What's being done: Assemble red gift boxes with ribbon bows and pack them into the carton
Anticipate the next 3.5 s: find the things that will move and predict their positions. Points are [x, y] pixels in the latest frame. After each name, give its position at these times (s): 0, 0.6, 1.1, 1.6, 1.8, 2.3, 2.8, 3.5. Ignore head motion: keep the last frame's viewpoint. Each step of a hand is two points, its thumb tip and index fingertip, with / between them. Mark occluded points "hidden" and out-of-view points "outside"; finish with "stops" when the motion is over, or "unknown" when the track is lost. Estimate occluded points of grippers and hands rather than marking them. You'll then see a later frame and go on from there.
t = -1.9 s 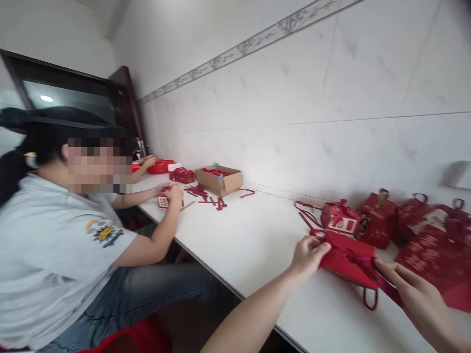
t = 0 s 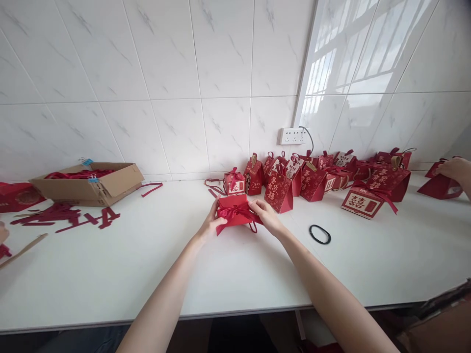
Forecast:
left hand: [226, 219]/[222, 194] [228, 209]/[219, 197] [231, 210]/[217, 199] [231, 211]/[217, 200] [234, 212]/[221, 199] [227, 209]/[222, 213] [224, 206]/[220, 214] [225, 205]/[221, 214]
right hand: [248, 202]/[253, 210] [239, 212]/[245, 210] [240, 220]/[251, 227] [246, 215]/[255, 220] [246, 205]/[252, 214] [248, 204]/[252, 210] stops

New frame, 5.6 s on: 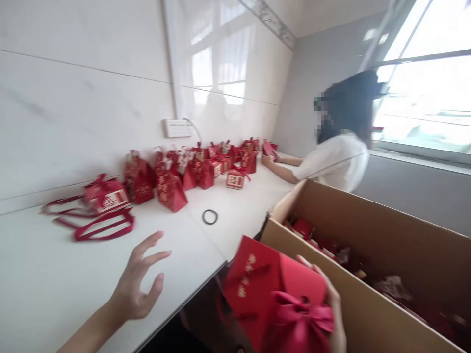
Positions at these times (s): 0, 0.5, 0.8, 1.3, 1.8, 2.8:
plain red gift box with ribbon bow: hidden outside [461, 306] [379, 270] [287, 237] hidden
left hand: [161, 267]/[172, 250] [323, 246]/[317, 254] [317, 246]/[316, 250] [317, 246]/[317, 252] [317, 250]/[316, 256] [202, 250]/[216, 244]

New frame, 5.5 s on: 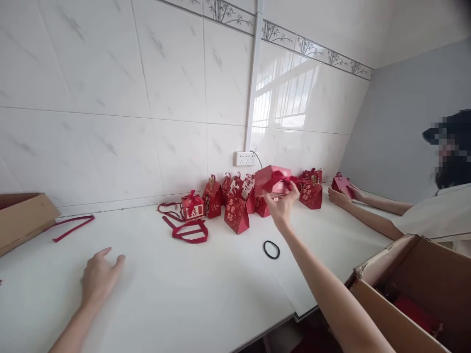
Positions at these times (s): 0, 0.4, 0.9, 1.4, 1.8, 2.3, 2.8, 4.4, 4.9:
red gift box with cream label and bow: [273, 182] [192, 226] [190, 239] [196, 241] [196, 241] [196, 241] [195, 244] [192, 246] [198, 249]
red gift box with cream label and bow: hidden hidden hidden hidden hidden hidden [6, 279] [6, 279] [16, 275]
right hand: [264, 192]/[288, 181] [186, 245]/[206, 216] [201, 237]/[207, 225] [200, 238]/[205, 223] [200, 238]/[206, 224] [198, 240]/[206, 225] [210, 228]/[207, 225] [211, 229]/[215, 239] [212, 229]/[212, 236]

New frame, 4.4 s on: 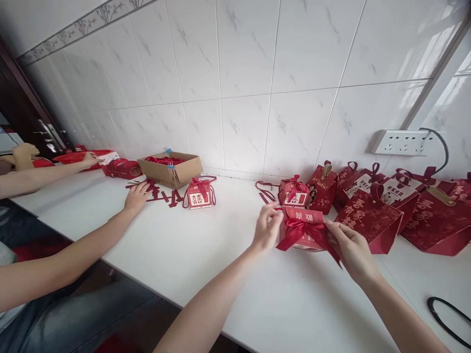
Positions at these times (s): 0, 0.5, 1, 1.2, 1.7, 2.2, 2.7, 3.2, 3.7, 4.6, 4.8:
red gift box with cream label and bow: [304, 229] [306, 236] [306, 234] [304, 234] [308, 239] outside outside stops
red gift box with cream label and bow: [199, 194] [199, 192] [200, 191] [206, 199] outside outside [299, 345] outside outside [285, 342] outside
right hand: [327, 221]/[325, 234] [325, 221]/[319, 229] [316, 224]/[319, 224] [305, 237]/[321, 211] [311, 244]/[330, 208] outside [384, 310]/[380, 296] [319, 284]/[348, 342] [315, 288]/[322, 316] [313, 286]/[315, 314] [314, 287]/[315, 315]

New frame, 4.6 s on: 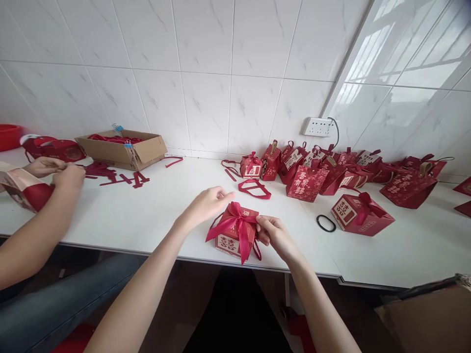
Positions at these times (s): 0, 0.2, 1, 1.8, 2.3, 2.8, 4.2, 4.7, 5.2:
red gift box with cream label and bow: [362, 215] [362, 215] [362, 215] [362, 215] [362, 215] [362, 215] [362, 211] [336, 210] [302, 224]
red gift box with cream label and bow: [236, 230] [236, 231] [237, 233] [238, 234] [239, 234] [242, 235] [242, 229] [260, 211] [278, 194]
left hand: [233, 197]/[223, 207] [245, 203]/[233, 210] [226, 209]/[219, 211] [230, 215]/[224, 219] [229, 213]/[220, 227] [228, 215]/[221, 231] [242, 238]/[225, 202] unknown
right hand: [256, 214]/[258, 231] [257, 214]/[258, 232] [257, 216]/[261, 233] [258, 219]/[263, 237] [259, 217]/[263, 236] [263, 220]/[267, 239] [350, 212]/[391, 207] [334, 237]/[368, 209] [319, 255]/[330, 218]

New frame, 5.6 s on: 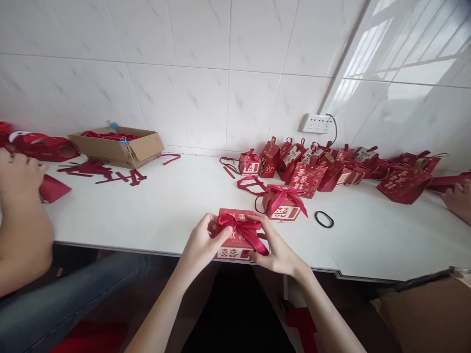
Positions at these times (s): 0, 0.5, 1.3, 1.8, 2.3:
left hand: [231, 226]/[224, 230] [220, 214]/[216, 217] [218, 216]/[214, 233] [222, 214]/[218, 227] [230, 215]/[228, 220]
right hand: [255, 253]/[249, 217] [254, 220]/[261, 231] [254, 216]/[267, 231] [235, 254]/[238, 236] [236, 251]/[223, 246]

